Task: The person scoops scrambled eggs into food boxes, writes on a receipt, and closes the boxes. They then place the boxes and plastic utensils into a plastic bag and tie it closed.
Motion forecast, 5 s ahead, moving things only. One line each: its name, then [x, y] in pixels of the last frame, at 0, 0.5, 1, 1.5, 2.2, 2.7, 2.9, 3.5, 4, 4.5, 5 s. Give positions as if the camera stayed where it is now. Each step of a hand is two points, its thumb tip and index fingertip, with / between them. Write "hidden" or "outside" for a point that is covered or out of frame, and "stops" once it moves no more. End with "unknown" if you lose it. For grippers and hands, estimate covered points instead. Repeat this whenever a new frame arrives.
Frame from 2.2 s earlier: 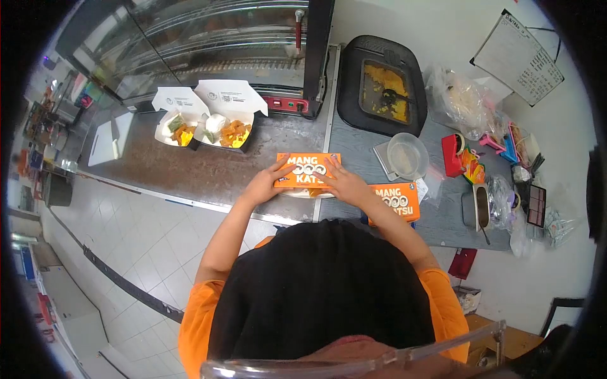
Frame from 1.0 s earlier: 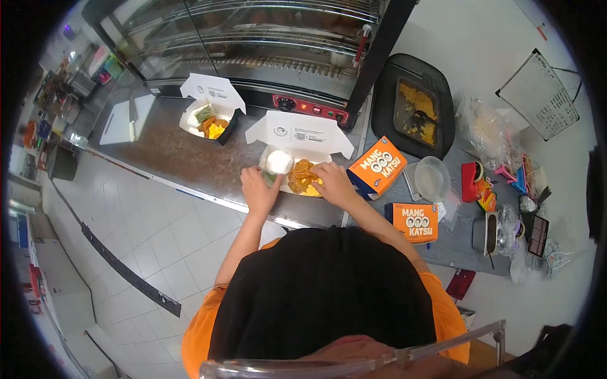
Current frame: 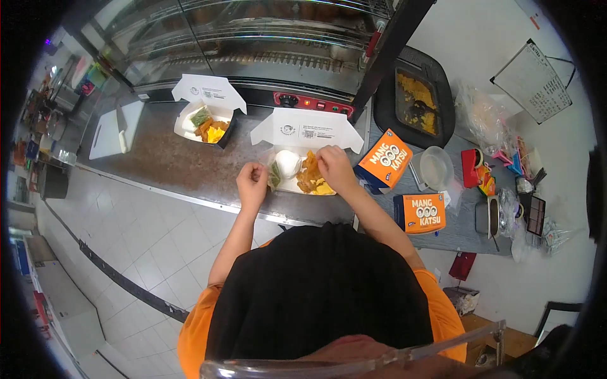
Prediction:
orange Mang Katsu food box: [303, 167] [305, 167] [304, 170] [306, 177] [303, 177] [304, 166] [312, 149] [321, 144] stops
orange Mang Katsu food box: [206, 121] [206, 121] [206, 121] [206, 121] [206, 121] [206, 121] [204, 119] [259, 173] [246, 177] [245, 188] [246, 190]
small green sauce packet: [275, 174] [311, 178] [307, 186] [307, 182] hidden hidden hidden hidden hidden hidden hidden
left hand: [265, 168]/[263, 170] [306, 167]/[304, 158] [267, 172]/[269, 160] [275, 179]/[268, 157] [286, 202]/[290, 174] [273, 189]/[270, 168] [235, 153]/[220, 138] [242, 180]/[236, 170] [219, 186]/[216, 171] [211, 198]/[211, 190] [240, 214]/[213, 188]
right hand: [319, 163]/[318, 161] [343, 145]/[347, 129] [336, 181]/[333, 162] [341, 165]/[335, 153] [321, 206]/[313, 174] [321, 186]/[312, 173] [336, 164]/[331, 147] [288, 146]/[287, 122] [277, 186]/[265, 165] [270, 170]/[261, 155] [271, 194]/[271, 161]

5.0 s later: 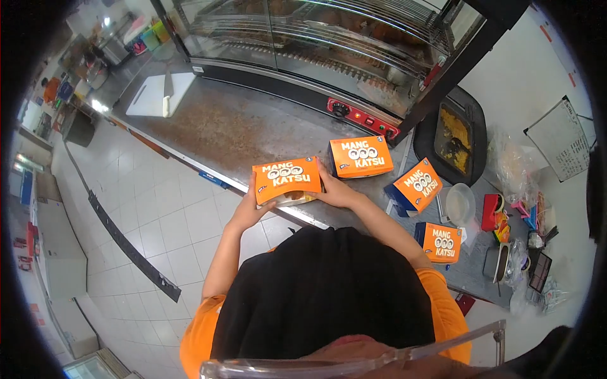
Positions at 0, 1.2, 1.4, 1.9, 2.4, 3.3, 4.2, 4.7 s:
orange Mang Katsu food box: [286, 181] [287, 182] [286, 181] [305, 173] [309, 162] [303, 170] stops
left hand: [273, 203]/[253, 171] [269, 208]/[273, 179] [271, 203]/[272, 179] [296, 196]/[293, 164] [318, 181]/[297, 162] [448, 261]/[463, 246] stops
right hand: [309, 191]/[316, 161] [306, 208]/[303, 173] [304, 202]/[293, 184] [321, 208]/[316, 197] [489, 232]/[496, 233] [491, 229]/[489, 229] [497, 225]/[501, 222] [486, 235]/[496, 232]

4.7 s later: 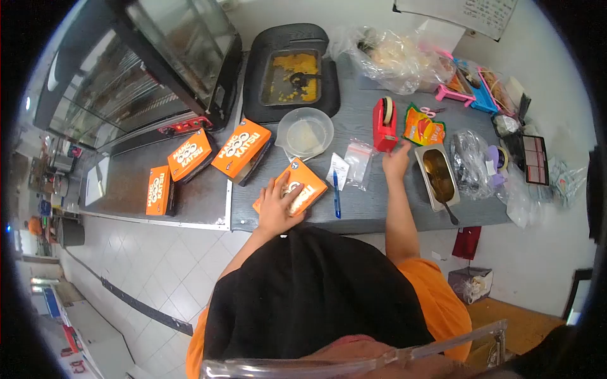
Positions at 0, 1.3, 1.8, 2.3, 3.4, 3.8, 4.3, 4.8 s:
orange Mang Katsu food box: [291, 192] [279, 197] stops
white paper receipt: [338, 171] [342, 162] [297, 152] [249, 157] [246, 162] [250, 161] stops
left hand: [301, 214]/[302, 186] [249, 160]/[234, 139] [242, 174]/[241, 148] [252, 183]/[236, 155] [245, 185]/[238, 166] stops
right hand: [387, 151]/[401, 139] [345, 163]/[365, 138] [299, 157]/[323, 126] [252, 160]/[267, 128] [251, 160]/[248, 144] [262, 161]/[266, 136] [267, 161]/[270, 151] [264, 158]/[265, 148]

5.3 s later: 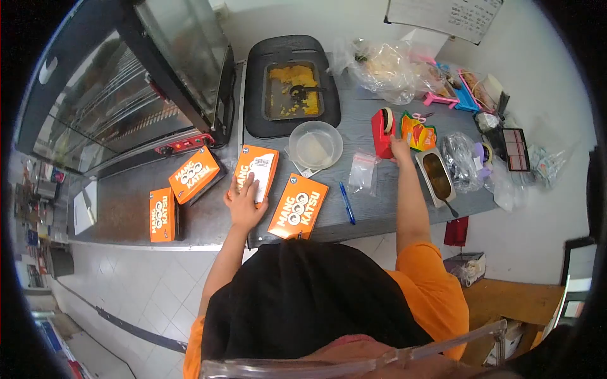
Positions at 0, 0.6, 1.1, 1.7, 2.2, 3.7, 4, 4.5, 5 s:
left hand: [265, 200]/[256, 183] [267, 195]/[257, 183] [266, 195]/[256, 183] [265, 196]/[256, 183] [266, 196]/[256, 182] [266, 195]/[254, 183] [266, 195]/[254, 183] [255, 214]/[239, 200] [257, 214]/[246, 203]
right hand: [390, 136]/[390, 139] [392, 149]/[393, 147] [267, 168]/[269, 143] [275, 172]/[273, 143] [276, 181]/[262, 173] [254, 166]/[249, 142] [266, 164]/[267, 142] [389, 134]/[386, 137] [398, 143]/[401, 143]

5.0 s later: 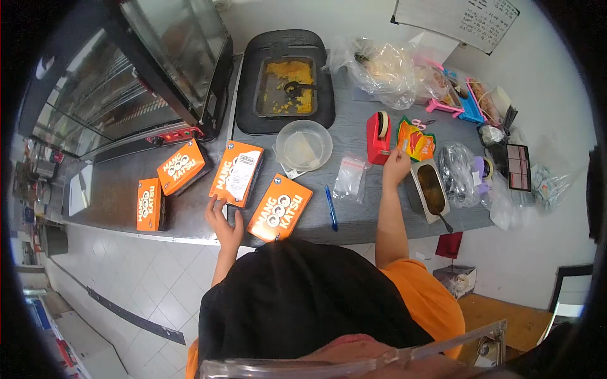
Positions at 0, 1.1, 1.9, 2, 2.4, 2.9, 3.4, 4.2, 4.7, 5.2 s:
orange Mang Katsu food box: [237, 174] [237, 174] [237, 174] [237, 174] [237, 174] [237, 174] [237, 174] [238, 170] [262, 190] [276, 208]
orange Mang Katsu food box: [183, 167] [185, 165] [190, 164] [189, 166] [191, 168] [195, 176] [195, 176] [195, 176] [197, 207] hidden
orange Mang Katsu food box: [150, 204] [150, 204] [150, 204] [150, 204] [150, 204] [146, 206] [146, 208] [179, 176] [185, 189] [207, 189]
white paper receipt: [241, 176] [241, 176] [241, 176] [241, 176] [241, 176] [241, 176] [241, 176] [236, 167] [250, 194] [266, 218]
left hand: [236, 213]/[225, 201] [186, 191]/[175, 162] [178, 181]/[177, 160] [178, 181]/[177, 160] [175, 186]/[173, 162] [153, 213]/[142, 195] [139, 217]/[129, 197] [165, 185]/[172, 174] [171, 203]/[173, 188] [193, 202]/[197, 183]
right hand: [392, 150]/[395, 150] [236, 184]/[240, 155] [181, 174]/[191, 153] [179, 174]/[189, 153] [182, 181]/[192, 161] [145, 208]/[138, 186] [144, 212]/[148, 188] [210, 189]/[234, 164] [232, 218]/[260, 193] [265, 216]/[277, 209]

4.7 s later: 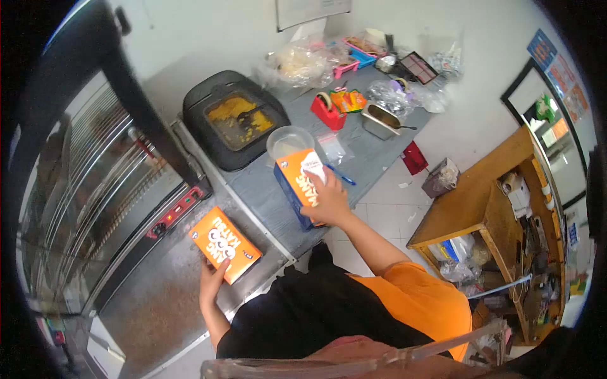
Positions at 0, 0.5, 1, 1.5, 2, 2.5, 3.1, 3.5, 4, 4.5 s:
orange Mang Katsu food box: [303, 178] [312, 194] [285, 204] [299, 195] [325, 159] stops
orange Mang Katsu food box: [295, 202] [295, 202] [301, 232] [307, 224] [332, 187] [313, 183] stops
orange Mang Katsu food box: [242, 258] hidden hidden hidden [306, 212] [417, 178] hidden hidden hidden hidden
orange Mang Katsu food box: [225, 244] [241, 233] [243, 233] [266, 225] [293, 186] [303, 178] stops
white paper receipt: [313, 169] [326, 187] [310, 192] [329, 177] [364, 141] [413, 137] hidden hidden hidden hidden
clear plastic carrier bag: hidden hidden hidden hidden hidden hidden hidden hidden [444, 98] [458, 88]
left hand: [226, 260]/[212, 252] [240, 249]/[228, 236] [235, 245]/[231, 237] [257, 236]/[241, 230] [282, 194]/[264, 193] [435, 164]/[437, 156] [453, 151]/[451, 147] [453, 132]/[449, 130] [455, 121]/[449, 118] [454, 108]/[451, 106]
right hand: [302, 210]/[309, 173] [318, 196]/[314, 193] [296, 201]/[287, 199] [313, 192]/[303, 188] [352, 144]/[342, 146] [434, 210]/[430, 209] [454, 165]/[450, 164] [454, 118]/[452, 117] [445, 100]/[444, 101] [464, 81]/[464, 82]

